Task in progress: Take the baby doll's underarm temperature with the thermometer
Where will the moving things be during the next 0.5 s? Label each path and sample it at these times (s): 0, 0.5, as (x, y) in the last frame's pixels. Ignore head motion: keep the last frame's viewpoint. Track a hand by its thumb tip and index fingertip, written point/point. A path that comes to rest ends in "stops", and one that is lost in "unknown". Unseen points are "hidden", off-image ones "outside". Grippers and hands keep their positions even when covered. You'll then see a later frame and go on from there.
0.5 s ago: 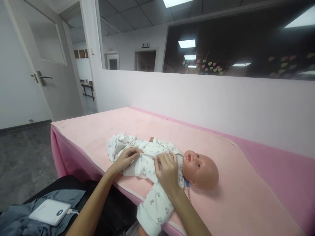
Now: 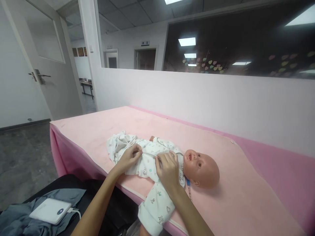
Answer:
left hand: (141, 151)/(142, 152) (145, 158)/(146, 155)

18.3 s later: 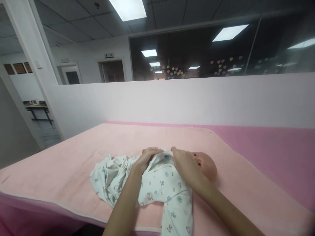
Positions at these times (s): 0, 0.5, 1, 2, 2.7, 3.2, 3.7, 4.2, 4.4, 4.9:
left hand: (162, 150)/(158, 155) (160, 144)/(159, 153) (161, 147)/(157, 153) (161, 148)/(157, 157) (161, 149)/(157, 157) (160, 148)/(157, 141) (169, 154)/(170, 154) (166, 152)/(168, 152) (167, 153)/(169, 152) (173, 160)/(174, 156)
right hand: (182, 161)/(176, 162) (169, 155)/(170, 161) (183, 152)/(188, 158) (182, 152)/(188, 161) (184, 157)/(184, 160) (183, 155)/(180, 156) (182, 149)/(181, 152) (174, 157)/(174, 163) (174, 157)/(174, 162) (194, 142)/(200, 150)

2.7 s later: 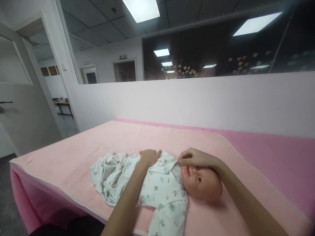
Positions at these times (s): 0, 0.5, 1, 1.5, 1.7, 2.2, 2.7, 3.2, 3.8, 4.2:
glass thermometer with blue end: hidden hidden hidden hidden hidden (179, 157) (174, 155) (173, 150) (170, 149) (207, 223)
left hand: (161, 150)/(156, 158) (159, 149)/(157, 142) (167, 157)/(168, 156) (163, 154)/(166, 154) (164, 155)/(167, 154) (169, 163)/(172, 159) (166, 158)/(168, 156) (168, 165)/(172, 157) (157, 148)/(161, 149) (168, 169)/(173, 165)
right hand: (181, 162)/(181, 165) (180, 160)/(178, 160) (180, 152)/(180, 155) (172, 160)/(172, 166) (172, 160)/(172, 165) (191, 146)/(197, 156) (184, 143)/(186, 150) (186, 139)/(186, 146) (187, 144)/(190, 153) outside

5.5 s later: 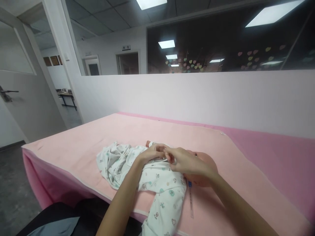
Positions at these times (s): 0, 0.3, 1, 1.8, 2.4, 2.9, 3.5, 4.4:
white patterned baby onesie: (152, 174) (151, 175) (151, 174) (151, 173) (151, 174) (150, 175) (149, 175) (145, 176)
left hand: (166, 157)/(172, 152) (168, 158)/(170, 154) (166, 161)/(173, 154) (166, 162)/(173, 155) (167, 152)/(170, 146) (150, 166)/(156, 161) (150, 164)/(152, 165) (138, 168)/(142, 164)
right hand: (176, 164)/(171, 163) (173, 159)/(172, 159) (174, 159)/(172, 161) (172, 160)/(171, 162) (174, 157)/(171, 161) (157, 161)/(158, 164) (158, 160)/(157, 164) (154, 165)/(145, 164)

